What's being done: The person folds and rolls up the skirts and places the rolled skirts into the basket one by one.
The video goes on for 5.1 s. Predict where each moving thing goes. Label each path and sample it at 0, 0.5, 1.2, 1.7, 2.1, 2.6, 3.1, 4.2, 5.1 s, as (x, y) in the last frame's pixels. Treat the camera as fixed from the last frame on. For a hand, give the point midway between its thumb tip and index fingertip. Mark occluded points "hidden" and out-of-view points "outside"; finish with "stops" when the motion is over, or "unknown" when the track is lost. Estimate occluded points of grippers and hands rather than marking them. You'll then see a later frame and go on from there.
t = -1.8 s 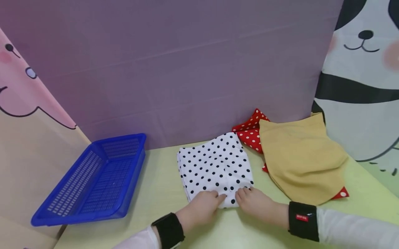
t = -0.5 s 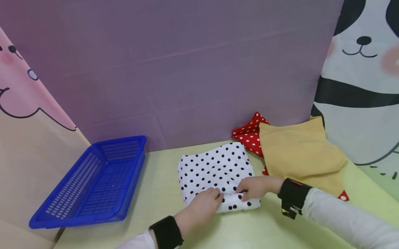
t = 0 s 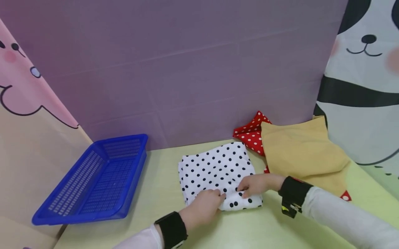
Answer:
white skirt with black polka dots: (218, 176) (218, 175) (218, 174) (218, 173) (221, 175) (220, 173) (221, 173) (218, 175) (226, 182)
left hand: (222, 203) (223, 199) (224, 190) (223, 192) (224, 196) (224, 188) (223, 182) (221, 194) (224, 195)
right hand: (242, 196) (241, 196) (239, 192) (239, 192) (236, 194) (237, 189) (233, 184) (235, 188) (236, 200)

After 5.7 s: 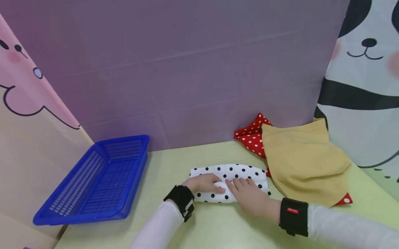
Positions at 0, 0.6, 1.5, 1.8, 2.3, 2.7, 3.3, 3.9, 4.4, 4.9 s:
right hand: (234, 192) (234, 194) (233, 185) (232, 185) (234, 188) (238, 185) (241, 189) (240, 189) (238, 183) (239, 183)

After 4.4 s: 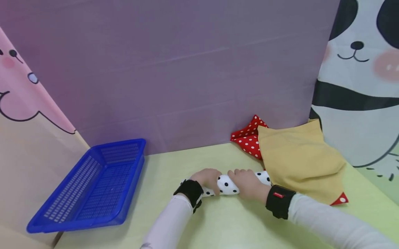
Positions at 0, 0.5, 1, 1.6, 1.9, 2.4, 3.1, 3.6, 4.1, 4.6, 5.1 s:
white skirt with black polka dots: (226, 185) (225, 184) (225, 185) (227, 190) (227, 189) (230, 193) (217, 190) (161, 138) (134, 123) (120, 136) (103, 170)
left hand: (219, 190) (220, 191) (220, 187) (211, 188) (224, 182) (237, 185) (225, 178) (162, 132) (131, 117) (121, 128) (106, 167)
right hand: (235, 185) (236, 184) (235, 184) (237, 183) (233, 175) (229, 178) (220, 172) (202, 155) (136, 184) (125, 194) (127, 196)

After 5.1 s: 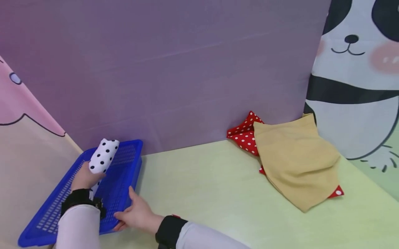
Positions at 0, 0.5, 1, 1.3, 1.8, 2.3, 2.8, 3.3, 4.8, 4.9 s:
white skirt with black polka dots: (97, 174) (90, 183) (90, 186) (92, 189) (92, 188) (93, 185) (86, 197) stops
left hand: (99, 170) (93, 175) (95, 177) (97, 180) (98, 180) (97, 173) (126, 134) (186, 118) (269, 162) (272, 162)
right hand: (122, 199) (124, 201) (125, 201) (124, 202) (125, 201) (125, 201) (132, 197) (168, 175) (317, 140) (318, 143)

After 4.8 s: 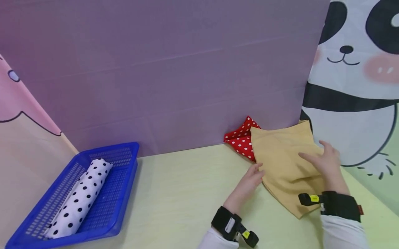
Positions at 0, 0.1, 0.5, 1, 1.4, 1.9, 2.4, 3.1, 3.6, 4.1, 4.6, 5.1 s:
yellow skirt: (291, 166) (291, 166) (290, 166) (284, 170) (256, 174) (247, 178) (242, 195) (236, 187) (230, 200) (229, 202) (233, 200) (222, 172)
left hand: (265, 167) (268, 167) (268, 169) (256, 163) (240, 156) (237, 173) (218, 165) (185, 157) (182, 166) (180, 170) (185, 171) (162, 139)
right hand: (312, 146) (314, 149) (319, 155) (292, 142) (256, 176) (264, 149) (257, 161) (281, 147) (267, 178) (263, 176) (268, 174) (268, 140)

